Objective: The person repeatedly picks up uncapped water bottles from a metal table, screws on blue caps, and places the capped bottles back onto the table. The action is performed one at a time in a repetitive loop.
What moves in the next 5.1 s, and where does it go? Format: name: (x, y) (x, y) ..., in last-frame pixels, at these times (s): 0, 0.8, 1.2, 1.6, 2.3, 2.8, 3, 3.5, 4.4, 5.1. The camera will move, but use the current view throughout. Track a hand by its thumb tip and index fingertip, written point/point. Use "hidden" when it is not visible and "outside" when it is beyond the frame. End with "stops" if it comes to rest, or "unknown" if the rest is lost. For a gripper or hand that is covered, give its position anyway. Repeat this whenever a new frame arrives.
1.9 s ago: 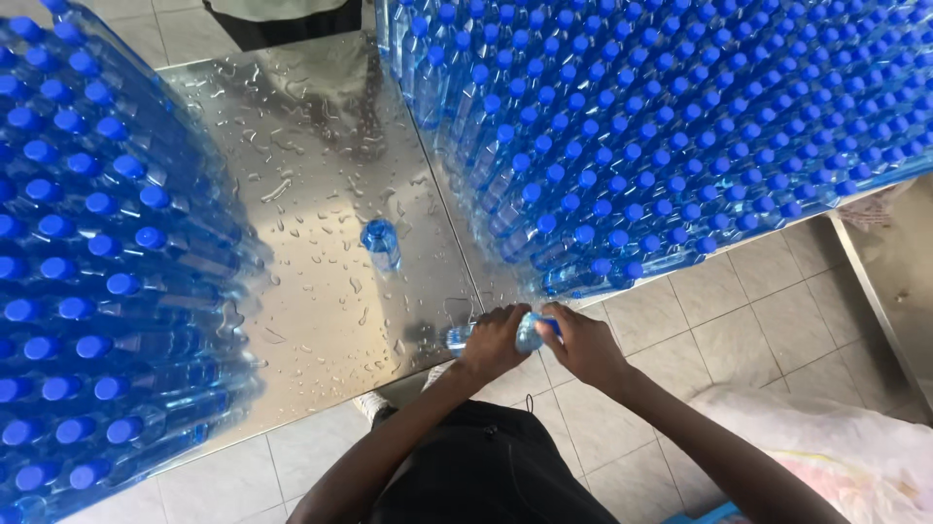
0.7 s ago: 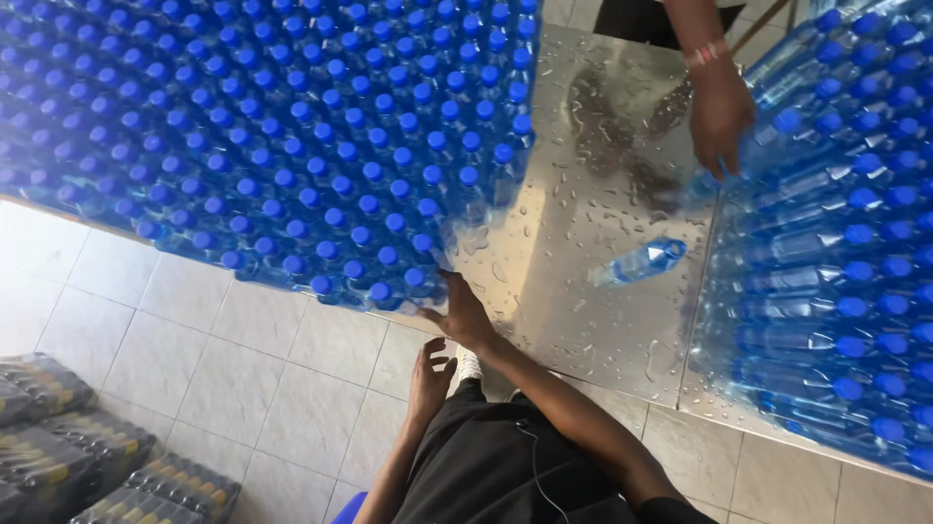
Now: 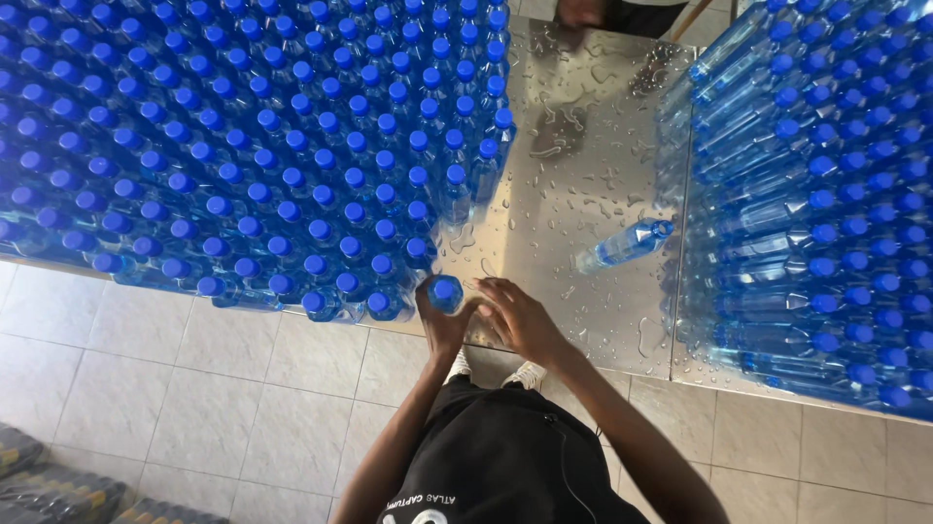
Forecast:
uncapped clear blue water bottle: (624, 245) (624, 245) (631, 243) (628, 260) (593, 311) (576, 321) (577, 320) (577, 319) (588, 286) (571, 246)
water bottle with blue cap: (445, 294) (522, 297) stops
blue bottle cap: (443, 288) (526, 289) (532, 293) (530, 292) (529, 289) (512, 287) (512, 287) (513, 287) (529, 294) (530, 293)
left hand: (481, 304)/(431, 276) (543, 309)/(522, 274) (531, 307)/(530, 267) (543, 306)/(534, 275) (542, 299)/(533, 271) (518, 289)/(516, 271) (516, 290)/(516, 271) (516, 291)/(518, 271) (535, 305)/(531, 281) (528, 290)/(530, 280)
right hand: (482, 312)/(475, 284) (577, 284)/(581, 265) (600, 260)/(663, 233) (598, 272)/(630, 251) (575, 334)/(601, 293) (576, 351)/(591, 303) (579, 350)/(594, 301) (580, 351)/(594, 299) (564, 305)/(594, 270) (555, 296)/(544, 279)

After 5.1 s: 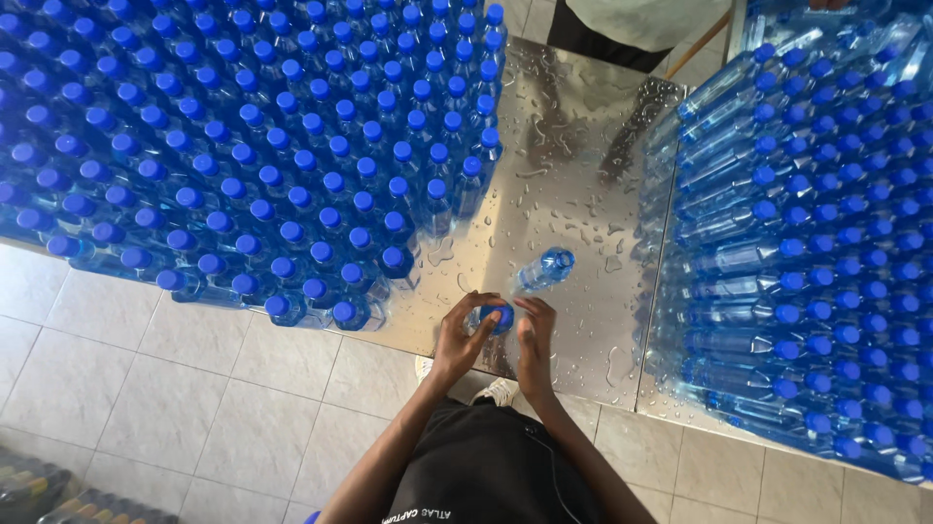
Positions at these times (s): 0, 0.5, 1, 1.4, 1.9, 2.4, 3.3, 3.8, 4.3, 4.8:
water bottle with blue cap: (493, 317) (490, 316) (491, 311) (495, 310) (500, 321) (492, 408) (614, 396) (719, 436) (766, 413) hidden
blue bottle cap: (501, 314) (494, 315) (495, 310) (504, 306) (517, 322) (575, 367) (666, 438) (745, 447) hidden hidden
left hand: (500, 311)/(502, 301) (494, 310)/(491, 293) (493, 311)/(491, 283) (507, 343)/(491, 275) (505, 343)/(512, 302) (487, 440)/(523, 417) (626, 410)/(652, 404) (712, 465)/(727, 411) (542, 379)/(544, 348) (444, 351)/(433, 329)
right hand: (527, 319)/(518, 300) (506, 310)/(492, 294) (507, 303)/(502, 285) (506, 328)/(513, 311) (522, 331)/(522, 315) (534, 448)/(557, 406) (667, 419)/(665, 454) (729, 437)/(741, 433) (775, 429)/(814, 432) (541, 285)/(569, 262)

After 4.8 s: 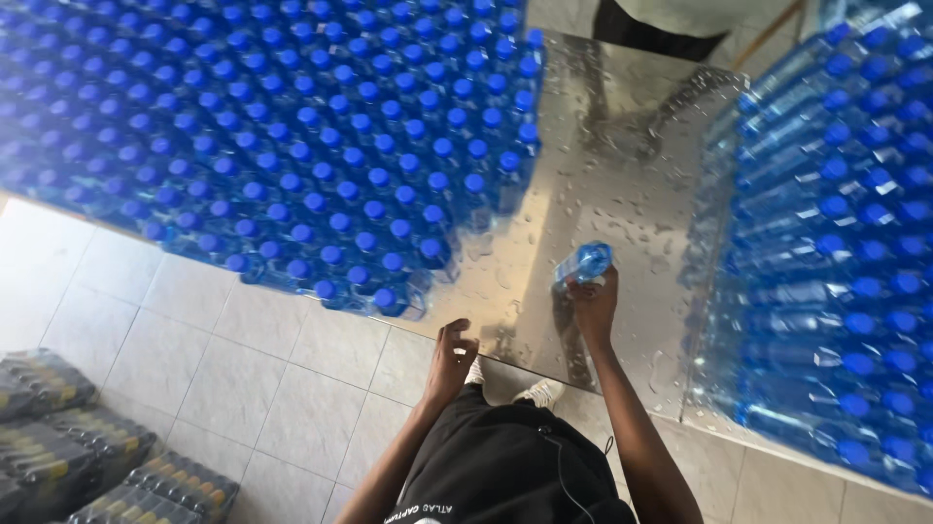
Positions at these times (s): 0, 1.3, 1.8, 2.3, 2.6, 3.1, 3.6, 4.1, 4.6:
uncapped clear blue water bottle: (585, 266) (560, 201) stops
water bottle with blue cap: hidden (540, 295) (560, 313) (564, 310) (560, 307) (566, 311) (561, 298) (538, 286) (532, 289)
left hand: (476, 343)/(466, 322) (549, 320)/(539, 283) (571, 333)/(558, 309) (577, 334)/(560, 308) (567, 331)/(553, 304) (576, 343)/(571, 299) (575, 340)/(572, 285) (543, 309)/(529, 287) (533, 312)/(518, 291)
right hand: (577, 283)/(607, 261) (574, 316)/(590, 287) (618, 306)/(615, 294) (613, 304)/(611, 285) (612, 303)/(613, 282) (607, 317)/(599, 290) (616, 316)/(607, 293) (614, 314)/(617, 299) (599, 316)/(602, 308)

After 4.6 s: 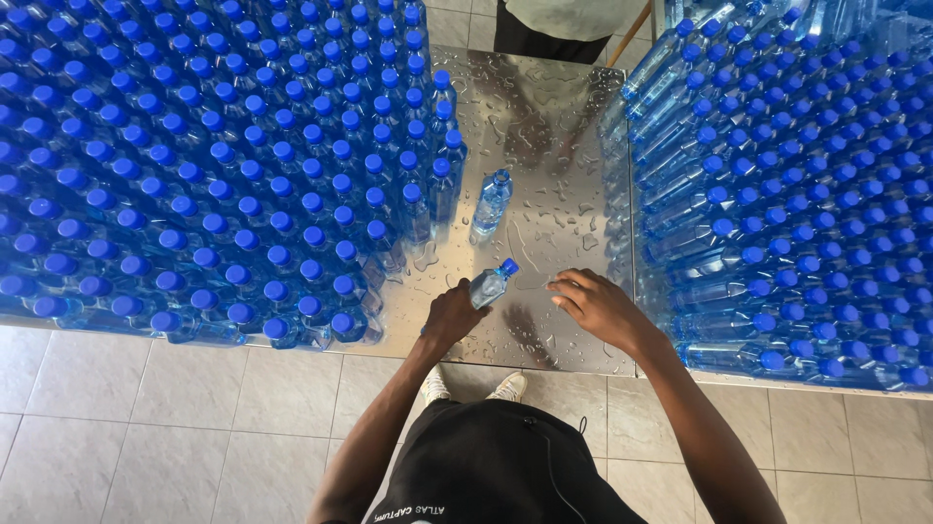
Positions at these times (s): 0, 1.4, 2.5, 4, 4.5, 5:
water bottle with blue cap: (484, 290) (560, 348) (631, 338) hidden hidden hidden
water bottle with blue cap: hidden hidden hidden (441, 336) (527, 328) (549, 325)
left hand: (490, 311)/(470, 295) (576, 375)/(577, 333) (643, 354)/(646, 322) (449, 348)/(426, 313) (523, 351)/(526, 310) (550, 349)/(554, 309)
right hand: (553, 299)/(553, 292) (604, 352)/(618, 341) (680, 333)/(686, 331) (432, 359)/(441, 310) (570, 342)/(570, 320) (600, 312)/(615, 332)

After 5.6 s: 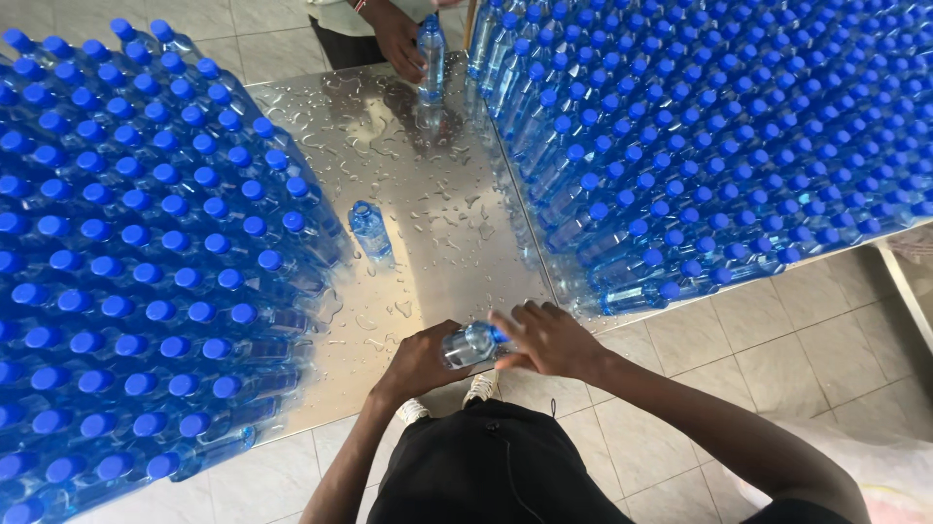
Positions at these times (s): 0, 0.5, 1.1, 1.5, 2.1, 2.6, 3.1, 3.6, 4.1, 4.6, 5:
water bottle with blue cap: (469, 345) (481, 345) (488, 342) (483, 336) (472, 334) (486, 381) (501, 373) (541, 326) (595, 267) hidden hidden
left hand: (473, 374)/(466, 333) (490, 372)/(480, 332) (491, 363)/(486, 322) (489, 359)/(479, 318) (483, 355)/(475, 318) (503, 404)/(504, 352) (523, 394)/(517, 356) (553, 339)/(545, 311) (536, 307)/(523, 264) (315, 427)/(281, 423) (340, 420)/(317, 406)
right hand: (498, 358)/(497, 314) (518, 353)/(513, 316) (526, 337)/(541, 330) (523, 336)/(518, 304) (522, 333)/(520, 309) (527, 382)/(536, 350) (547, 361)/(552, 340) (588, 305)/(603, 331) (601, 249)/(610, 234) (359, 350)/(349, 320) (282, 350)/(291, 310)

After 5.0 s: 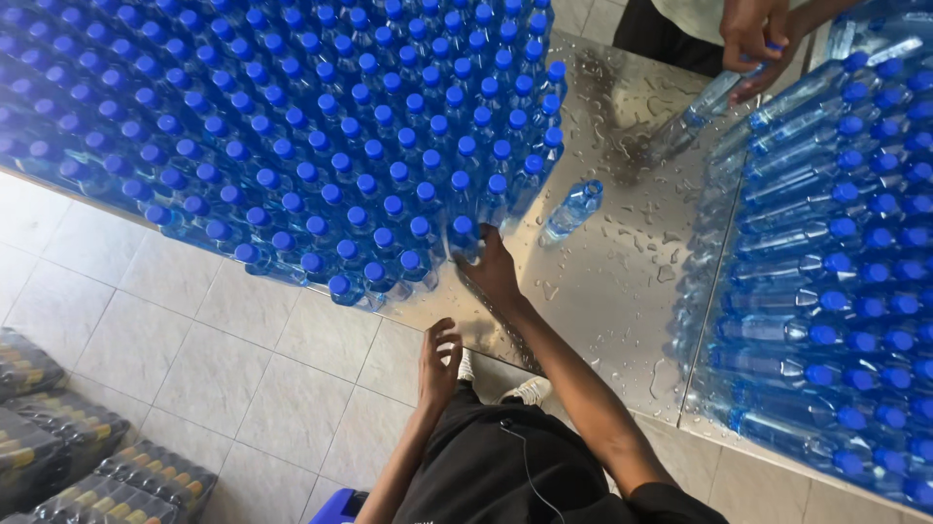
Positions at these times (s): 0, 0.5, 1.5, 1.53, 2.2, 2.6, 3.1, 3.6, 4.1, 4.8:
water bottle with blue cap: (465, 243) (531, 296) (568, 317) (568, 317) (596, 322) (592, 328) (588, 356) (599, 385) (623, 390) (734, 412)
left hand: (459, 344)/(448, 321) (553, 319)/(539, 277) (568, 332)/(559, 312) (568, 332)/(559, 312) (611, 361)/(605, 306) (605, 365)/(605, 310) (585, 388)/(595, 344) (598, 417)/(609, 374) (630, 394)/(650, 391) (740, 443)/(765, 405)
right hand: (453, 259)/(478, 233) (564, 338)/(581, 300) (623, 312)/(620, 304) (623, 312)/(620, 303) (639, 322)/(640, 298) (652, 347)/(644, 322) (617, 379)/(637, 360) (643, 389)/(646, 400) (662, 421)/(666, 452) (777, 420)/(790, 447)

